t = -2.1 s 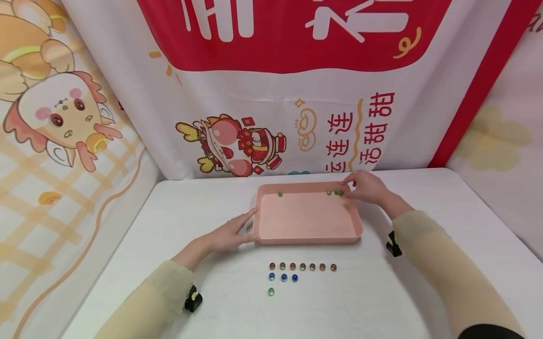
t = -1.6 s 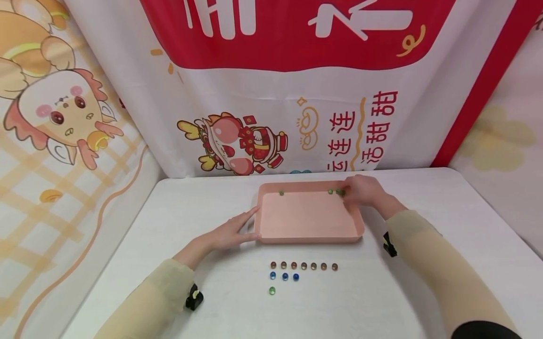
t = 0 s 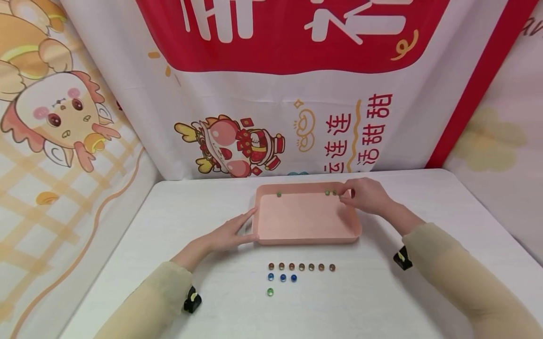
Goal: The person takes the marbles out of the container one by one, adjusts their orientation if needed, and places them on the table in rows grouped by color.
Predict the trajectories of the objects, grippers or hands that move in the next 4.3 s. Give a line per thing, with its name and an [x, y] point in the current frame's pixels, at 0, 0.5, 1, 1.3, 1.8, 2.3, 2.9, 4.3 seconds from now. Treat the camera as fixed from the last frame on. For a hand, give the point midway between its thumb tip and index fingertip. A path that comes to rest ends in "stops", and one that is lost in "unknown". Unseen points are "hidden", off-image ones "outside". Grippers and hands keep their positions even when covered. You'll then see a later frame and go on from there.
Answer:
green glass marble: [340, 197] [330, 212] [309, 242] [294, 263] [282, 281] [284, 291] stops
right hand: [335, 198] [324, 214] [301, 243] [288, 262] [278, 283] [279, 291] [278, 292] [315, 216]

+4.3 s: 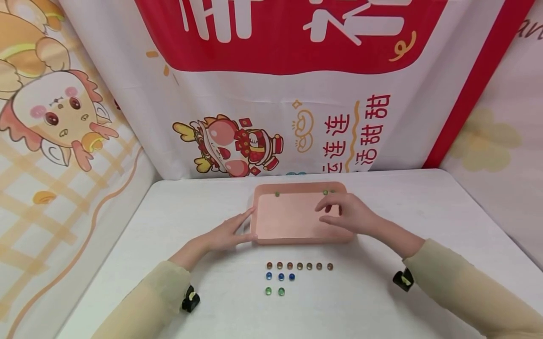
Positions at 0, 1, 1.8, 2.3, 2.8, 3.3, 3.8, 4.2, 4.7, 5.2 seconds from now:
green glass marble: [333, 192] [333, 192] [333, 192] [333, 193] [337, 193] [332, 194] [328, 204] [326, 220] [318, 241] [303, 268]
right hand: [313, 216] [329, 193] [327, 194] [331, 197] [331, 193] [325, 195] [322, 205] [319, 221] [311, 243] [298, 269]

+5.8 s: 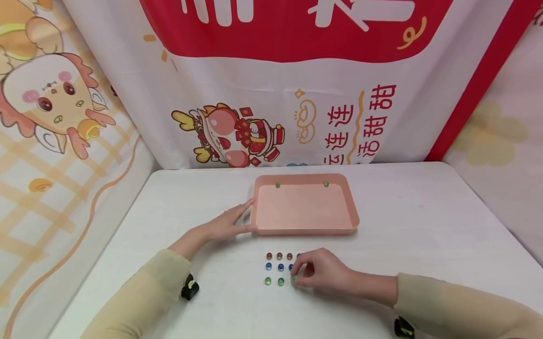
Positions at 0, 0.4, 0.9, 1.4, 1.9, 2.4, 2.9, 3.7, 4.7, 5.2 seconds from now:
right hand: [290, 280] [289, 283] [289, 284] [297, 254] [318, 210] [326, 190] stops

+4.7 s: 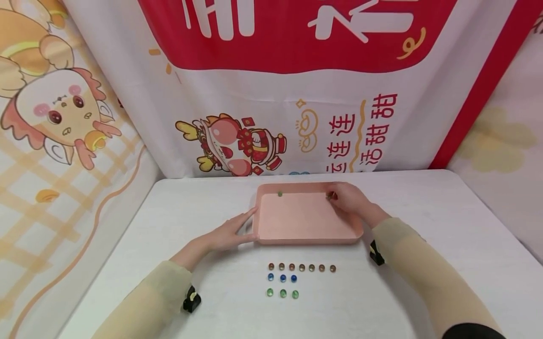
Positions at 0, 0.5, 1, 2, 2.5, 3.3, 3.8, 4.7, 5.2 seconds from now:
green glass marble: [328, 197] [331, 195] [336, 198] [320, 248] [308, 278] [305, 295] stops
right hand: [324, 198] [326, 196] [331, 202] [313, 248] [303, 278] [299, 295] [300, 295] [295, 242] [285, 209]

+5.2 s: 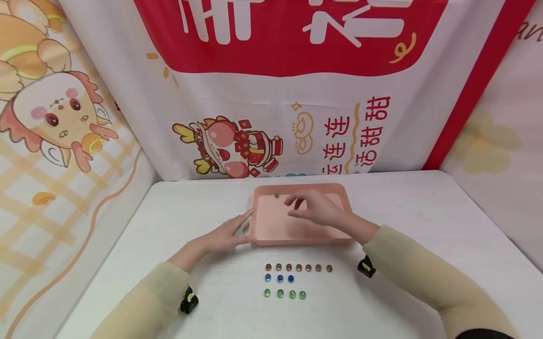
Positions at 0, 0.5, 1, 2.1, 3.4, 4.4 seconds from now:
green glass marble: [277, 195] [277, 195] [277, 195] [278, 199] [281, 201] [311, 218]
right hand: [282, 210] [274, 199] [272, 196] [274, 204] [275, 203] [303, 219]

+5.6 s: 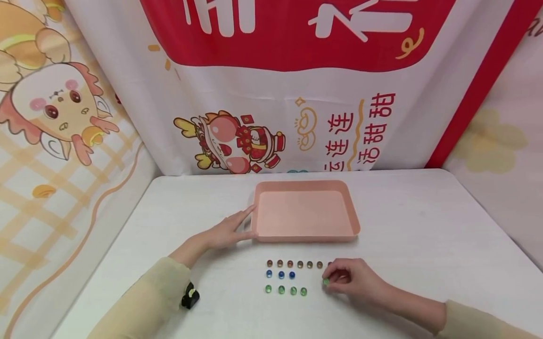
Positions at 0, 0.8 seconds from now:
green glass marble: [326, 282] [314, 291]
right hand: [320, 284] [308, 292]

